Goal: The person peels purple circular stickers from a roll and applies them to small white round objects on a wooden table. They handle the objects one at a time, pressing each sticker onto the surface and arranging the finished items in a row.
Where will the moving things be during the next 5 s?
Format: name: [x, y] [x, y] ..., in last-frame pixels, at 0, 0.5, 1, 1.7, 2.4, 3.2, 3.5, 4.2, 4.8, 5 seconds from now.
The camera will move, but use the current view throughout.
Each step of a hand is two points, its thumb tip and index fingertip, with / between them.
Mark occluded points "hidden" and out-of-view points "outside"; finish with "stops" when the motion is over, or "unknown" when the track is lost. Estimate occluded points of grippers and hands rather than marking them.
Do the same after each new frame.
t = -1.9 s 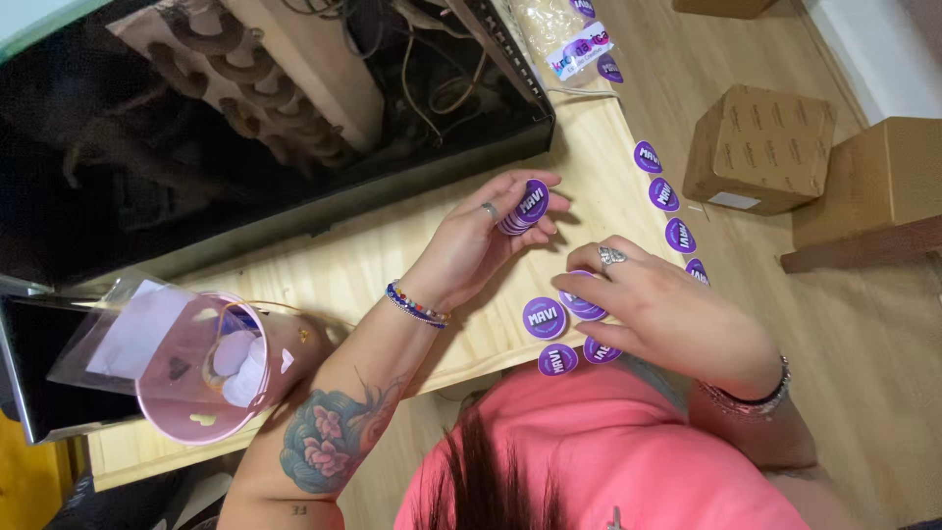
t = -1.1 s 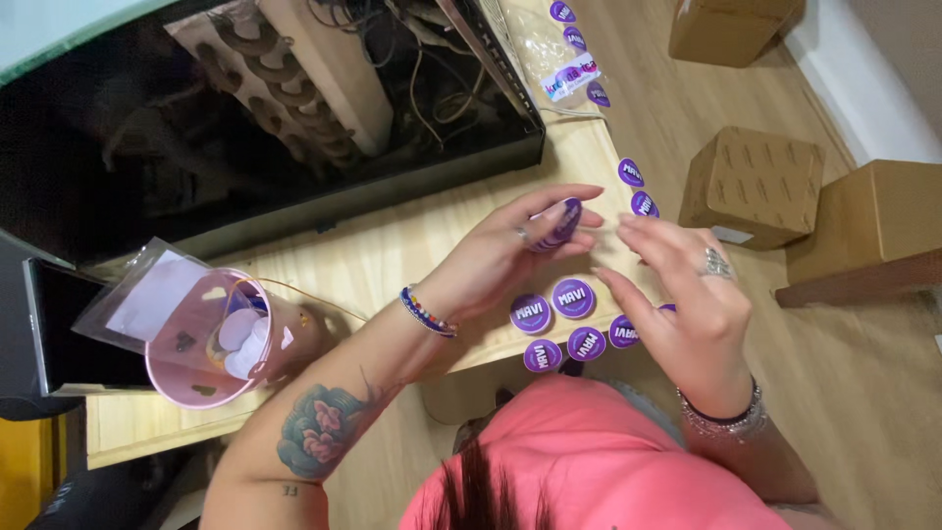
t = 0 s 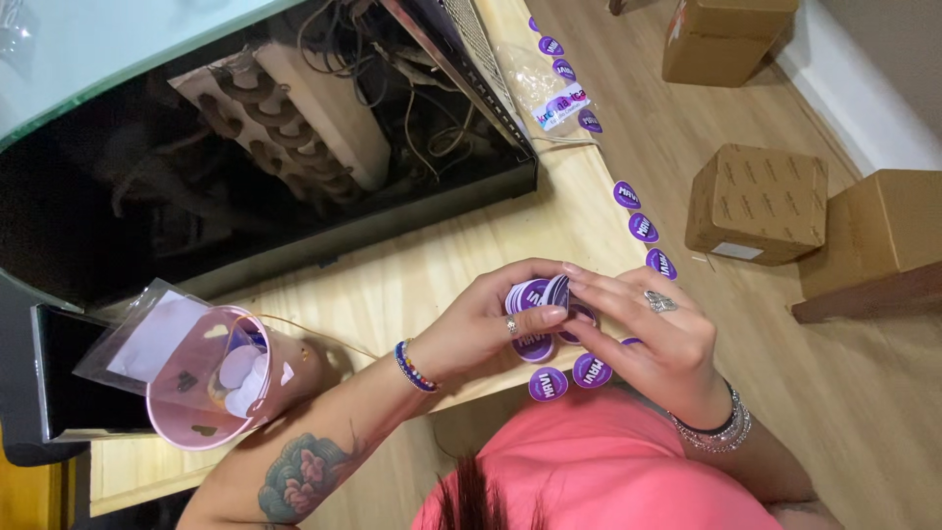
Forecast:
stack of purple round stickers: [537, 296] [540, 289] [498, 242] [517, 280] [519, 285] [515, 276] [519, 296] [518, 291] [507, 269] [508, 268]
purple MAVI sticker: hidden [571, 291] [580, 318] [568, 313] hidden hidden hidden hidden hidden hidden
left hand: [565, 314]/[577, 273] [555, 298]/[571, 271] [509, 235]/[527, 218] [540, 297]/[563, 268] [545, 299]/[566, 278] [542, 281]/[562, 272] [543, 313]/[566, 297] [540, 302]/[560, 292] [528, 264]/[551, 259] [529, 264]/[552, 259]
right hand: [566, 312]/[565, 291] [567, 307]/[567, 277] [574, 347]/[562, 295] [543, 321]/[566, 265] [560, 316]/[577, 274] [565, 323]/[592, 292] [533, 318]/[542, 267] [551, 326]/[572, 276] [576, 355]/[567, 296] [569, 352]/[559, 294]

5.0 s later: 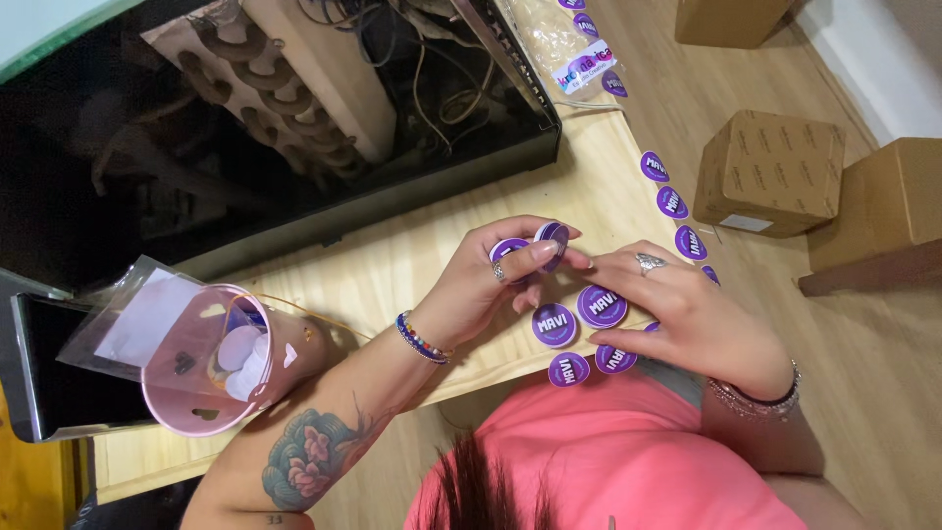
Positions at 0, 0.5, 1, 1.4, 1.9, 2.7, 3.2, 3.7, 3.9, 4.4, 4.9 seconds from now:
stack of purple round stickers: [528, 250] [527, 248] [527, 250] [536, 278] [529, 257] [543, 277] [545, 284] [541, 284] [541, 284] [544, 281] [541, 268]
purple MAVI sticker: hidden hidden hidden [570, 281] [621, 298] [601, 300] hidden hidden hidden hidden hidden
left hand: [553, 247]/[576, 240] [556, 249]/[573, 241] [548, 250]/[575, 240] [567, 303]/[584, 264] [561, 266]/[577, 247] [570, 308]/[587, 261] [567, 317]/[583, 275] [569, 323]/[584, 275] [567, 321]/[587, 268] [577, 316]/[588, 266] [571, 286]/[583, 253]
right hand: [592, 339]/[583, 277] [591, 333]/[571, 310] [598, 331]/[600, 277] [563, 301]/[578, 258] [614, 324]/[611, 274] [576, 316]/[595, 260] [574, 301]/[588, 269] [574, 303]/[575, 275] [574, 307]/[584, 276] [578, 307]/[582, 275] [609, 306]/[603, 305]

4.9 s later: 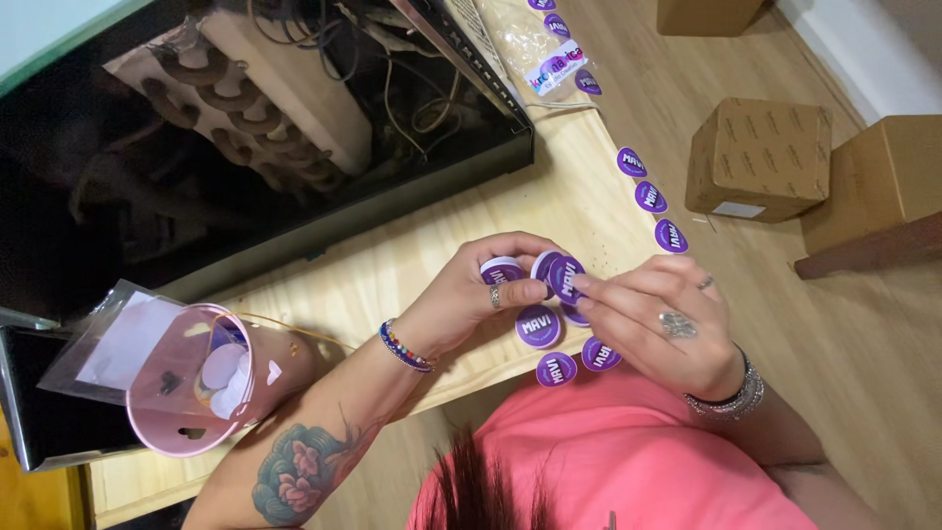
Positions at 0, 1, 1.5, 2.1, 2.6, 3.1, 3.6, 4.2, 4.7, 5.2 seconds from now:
stack of purple round stickers: [521, 271] [504, 249] [502, 246] [503, 249] [519, 302] [513, 296] [496, 237] [500, 243] [514, 289] [510, 296]
purple MAVI sticker: [568, 280] [581, 303] [577, 316] [573, 315] hidden hidden hidden hidden hidden hidden
left hand: [551, 287]/[563, 253] [548, 253]/[549, 234] [547, 253]/[544, 231] [545, 261]/[546, 239] [547, 333]/[563, 287] [549, 330]/[562, 283] [522, 238]/[536, 228] [525, 245]/[540, 234] [538, 319]/[558, 272] [539, 327]/[559, 273]
right hand: [587, 305]/[581, 305] [579, 341]/[573, 281] [587, 338]/[574, 312] [571, 345]/[584, 318] [550, 332]/[544, 288] [550, 332]/[548, 296] [587, 344]/[580, 290] [580, 337]/[569, 282] [542, 317]/[548, 269] [547, 327]/[545, 291]

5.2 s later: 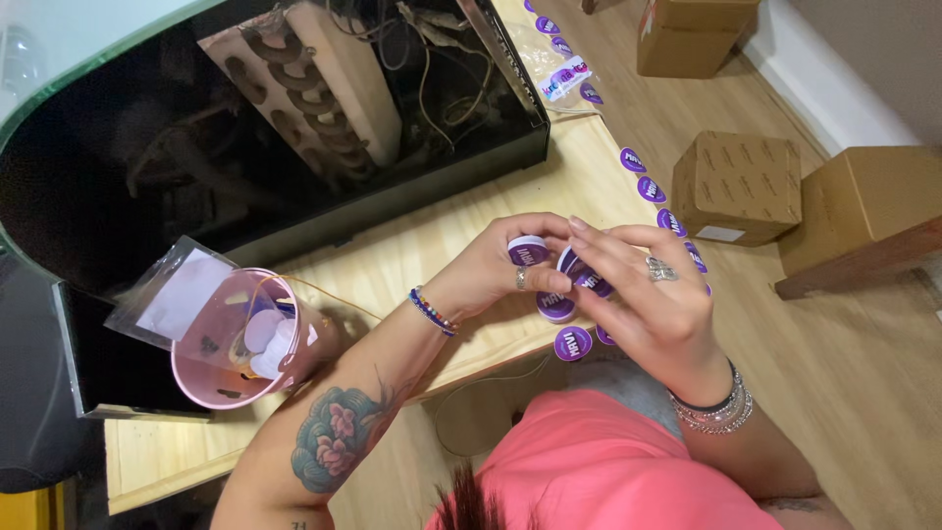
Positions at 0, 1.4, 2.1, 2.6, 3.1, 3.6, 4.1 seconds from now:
stack of purple round stickers: [542, 255] [531, 215] [552, 252] [547, 249] [548, 247] [537, 224] [530, 217]
purple MAVI sticker: [580, 271] [606, 268] hidden hidden hidden hidden hidden
purple MAVI sticker: hidden hidden [606, 263] [585, 258] [582, 257] [564, 226] [558, 216]
left hand: [567, 284]/[582, 241] [563, 222]/[567, 201] [591, 280]/[593, 245] [583, 282]/[586, 246] [586, 284]/[585, 247] [573, 230]/[579, 210] [560, 219]/[565, 203]
right hand: [578, 278]/[578, 241] [611, 290]/[603, 245] [598, 283]/[610, 262] [572, 287]/[587, 240] [576, 282]/[585, 242] [605, 271]/[605, 234] [602, 293]/[589, 241]

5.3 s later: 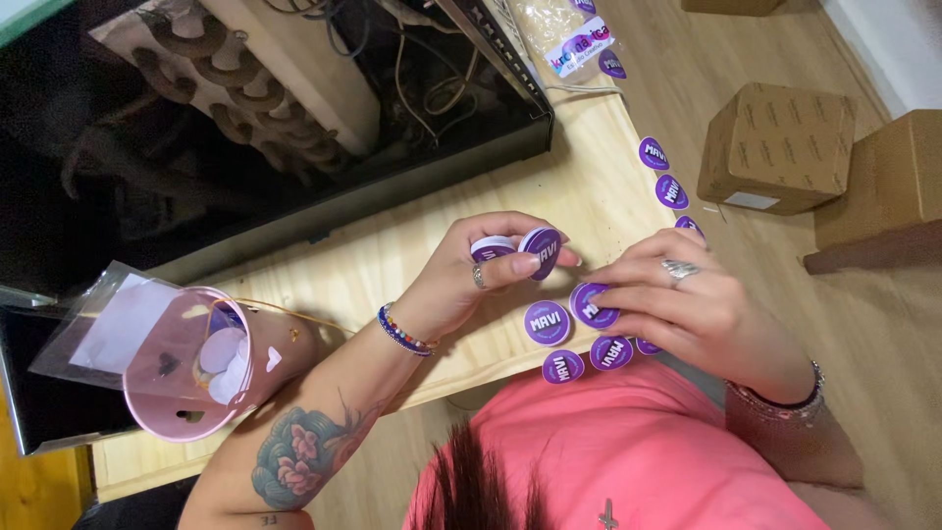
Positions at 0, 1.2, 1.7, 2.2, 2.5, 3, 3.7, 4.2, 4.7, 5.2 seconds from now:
stack of purple round stickers: [517, 252] [528, 280] [522, 260] [519, 257] [518, 258] [516, 260] [535, 293] [524, 266] [527, 270] [530, 285]
purple MAVI sticker: hidden [564, 296] [608, 303] [590, 313] [589, 312] [588, 310] hidden hidden hidden hidden
purple MAVI sticker: hidden hidden hidden hidden hidden hidden [568, 313] [618, 297] [597, 306] hidden
left hand: [539, 263]/[560, 245] [551, 324]/[576, 267] [549, 288]/[564, 254] [550, 286]/[563, 251] [551, 288]/[563, 253] [543, 288]/[561, 249] [560, 340]/[580, 280] [549, 295]/[564, 260] [551, 300]/[568, 261] [556, 323]/[573, 268]
right hand: [609, 327]/[591, 303] [559, 308]/[570, 269] [611, 330]/[593, 279] [598, 338]/[572, 302] [594, 326]/[562, 295] [586, 345]/[578, 276] [573, 318]/[573, 281] [604, 332]/[609, 273] [593, 338]/[582, 278] [555, 307]/[562, 272]

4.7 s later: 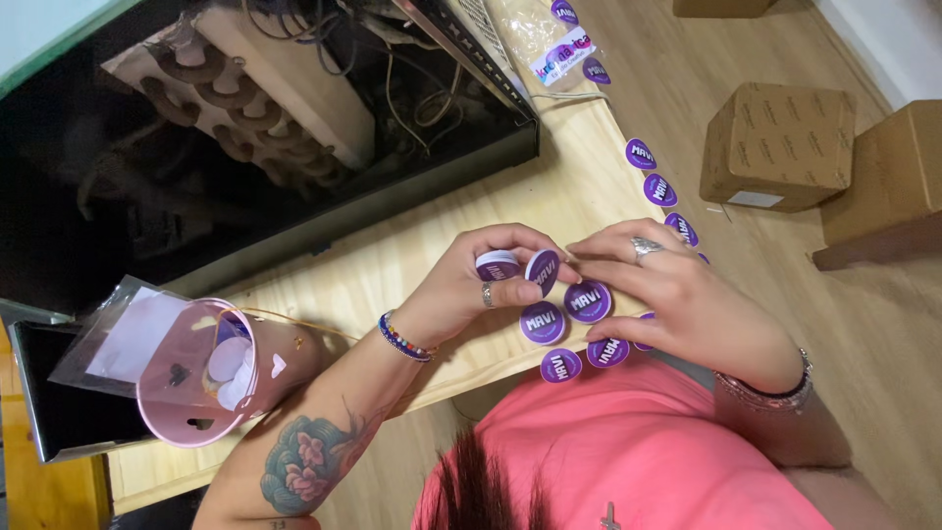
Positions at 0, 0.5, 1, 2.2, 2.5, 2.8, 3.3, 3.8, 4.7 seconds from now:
stack of purple round stickers: [517, 268] [521, 282] [521, 284] [502, 246] [521, 278] [516, 292] [519, 287] [519, 285] [518, 269]
purple MAVI sticker: hidden hidden [555, 299] [589, 296] [592, 292] [562, 316] [559, 309] [554, 301] [598, 304]
left hand: [539, 295]/[556, 258] [548, 319]/[563, 265] [546, 324]/[562, 272] [532, 258]/[540, 233] [555, 308]/[562, 276] [547, 337]/[559, 282] [555, 336]/[568, 280] [557, 332]/[569, 285] [549, 295]/[563, 261]
right hand: [584, 332]/[571, 274] [544, 302]/[547, 267] [550, 318]/[561, 277] [588, 322]/[588, 290] [583, 313]/[599, 270] [553, 335]/[570, 286] [564, 315]/[563, 289] [571, 326]/[564, 295] [571, 319]/[592, 275]

